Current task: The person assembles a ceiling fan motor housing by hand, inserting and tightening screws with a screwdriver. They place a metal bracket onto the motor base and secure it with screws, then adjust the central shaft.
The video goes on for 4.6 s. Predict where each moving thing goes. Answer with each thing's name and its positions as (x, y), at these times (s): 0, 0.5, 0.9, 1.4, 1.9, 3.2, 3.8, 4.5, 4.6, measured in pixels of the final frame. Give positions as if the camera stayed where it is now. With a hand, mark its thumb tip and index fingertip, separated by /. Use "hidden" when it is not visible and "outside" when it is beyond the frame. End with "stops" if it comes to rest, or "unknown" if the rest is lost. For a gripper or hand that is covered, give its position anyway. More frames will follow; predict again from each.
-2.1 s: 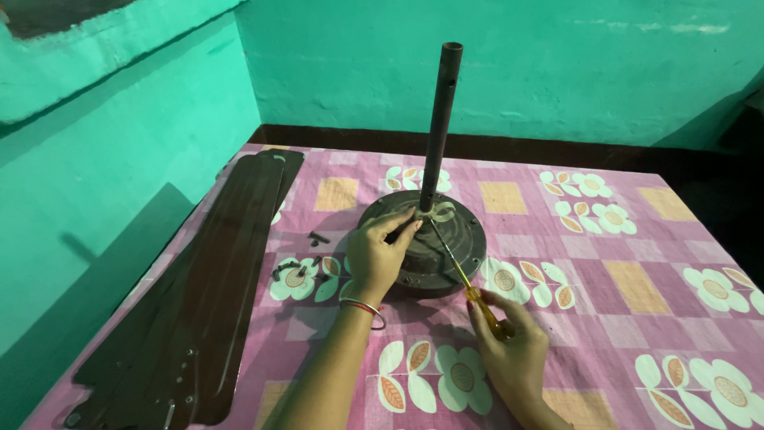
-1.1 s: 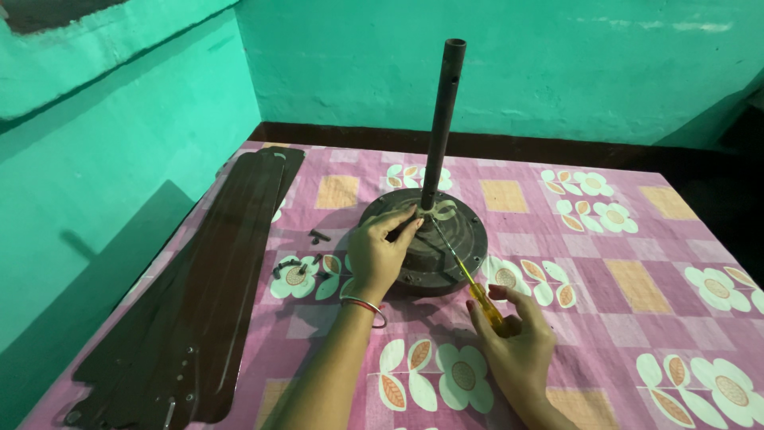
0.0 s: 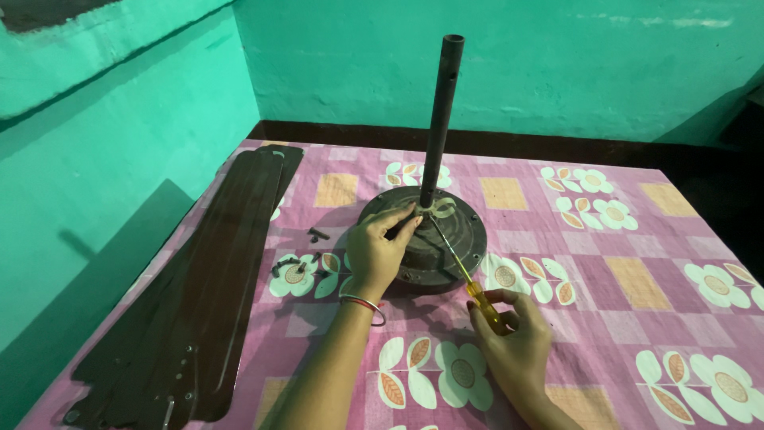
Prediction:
right hand: (473, 305)/(489, 294) (475, 306)/(490, 293) (475, 305)/(488, 291) (474, 307)/(489, 294) (474, 305)/(488, 293) (476, 306)/(490, 295) (482, 304)/(487, 294) (488, 299)/(497, 289) (488, 300)/(495, 285)

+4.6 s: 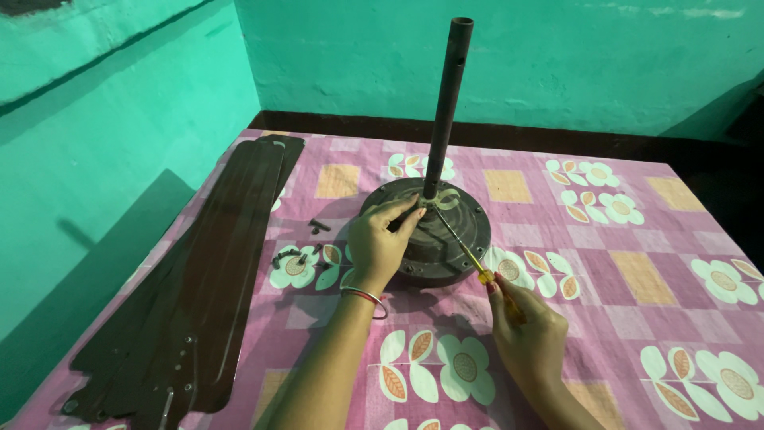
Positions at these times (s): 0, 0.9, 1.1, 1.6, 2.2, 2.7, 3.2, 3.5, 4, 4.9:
right hand: (491, 290)/(497, 276) (478, 296)/(483, 281) (481, 295)/(490, 279) (481, 298)/(488, 277) (483, 297)/(490, 279) (483, 298)/(491, 281) (476, 300)/(488, 278) (482, 294)/(490, 281) (484, 289)/(493, 281) (486, 288)/(494, 278)

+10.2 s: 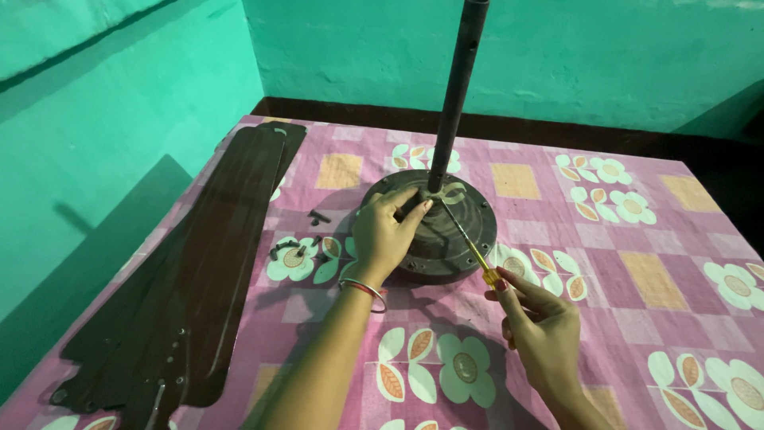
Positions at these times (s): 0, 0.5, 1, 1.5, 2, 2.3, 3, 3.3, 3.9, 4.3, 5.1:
yellow-handled screwdriver: (486, 269) (484, 270) (480, 271) (483, 271) (481, 271) (480, 270) (483, 269) (513, 275) (474, 309) stops
left hand: (428, 205)/(415, 190) (429, 206)/(415, 189) (430, 205)/(419, 184) (431, 207)/(424, 184) (430, 203)/(425, 178) (432, 203)/(428, 181) (430, 203)/(422, 181) (427, 207)/(422, 175) (422, 210)/(418, 184) stops
right hand: (503, 290)/(501, 270) (501, 290)/(499, 270) (491, 296)/(495, 272) (494, 294)/(494, 269) (484, 297)/(487, 271) (486, 293)/(491, 270) (490, 294)/(496, 274) (524, 291)/(523, 263) (498, 320)/(483, 300) (492, 317)/(481, 290) (452, 229)/(455, 217)

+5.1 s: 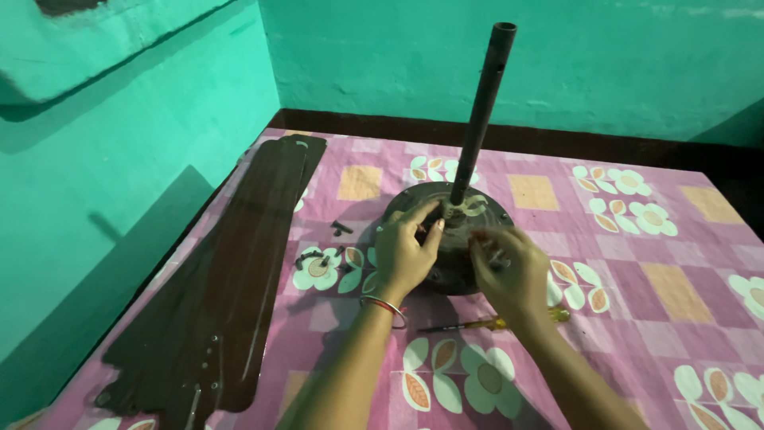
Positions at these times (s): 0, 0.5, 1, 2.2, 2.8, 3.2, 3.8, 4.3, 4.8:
left hand: (442, 223)/(439, 200) (440, 222)/(437, 199) (428, 219)/(417, 192) (385, 232)/(375, 220) (389, 227)/(385, 216) (385, 226)/(380, 213) (383, 227)/(380, 214) stops
right hand: (474, 244)/(477, 232) (456, 219)/(462, 210) (471, 220)/(495, 199) (512, 228)/(512, 214) (506, 240)/(511, 226) (501, 242)/(509, 222) (498, 239)/(507, 219) (501, 232)/(506, 219) (504, 230)/(506, 218)

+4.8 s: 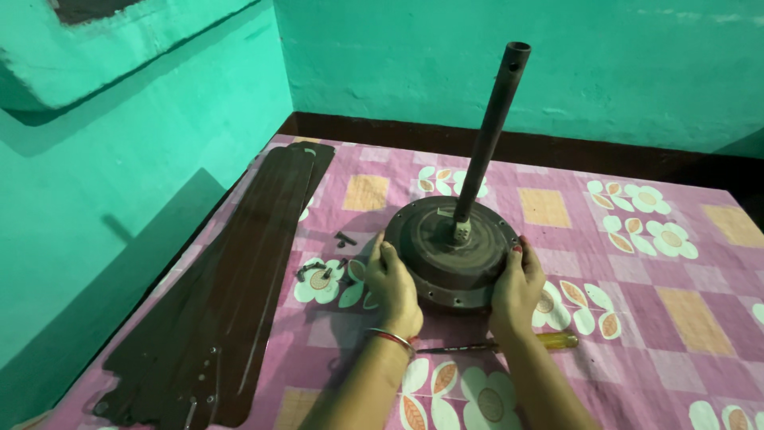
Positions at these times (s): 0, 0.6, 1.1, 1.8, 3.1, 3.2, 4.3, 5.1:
dark bolt: (346, 238) (346, 238) (346, 238) (346, 238) hidden hidden (444, 192) (450, 193)
small dark nut: (340, 245) (340, 245) (340, 245) (340, 245) hidden hidden (492, 208) (483, 207)
left hand: (387, 244)/(388, 230) (395, 238)/(391, 227) (395, 241)/(392, 228) (321, 224)/(319, 216) (329, 238)/(338, 229) (334, 236)/(339, 230) (435, 192)/(436, 191) (436, 193)/(435, 194)
right hand: (517, 249)/(519, 236) (512, 248)/(520, 237) (513, 247)/(518, 234) (407, 283)/(398, 262) (357, 259)/(352, 248) (357, 266)/(349, 244) (497, 213)/(501, 198) (485, 215)/(490, 200)

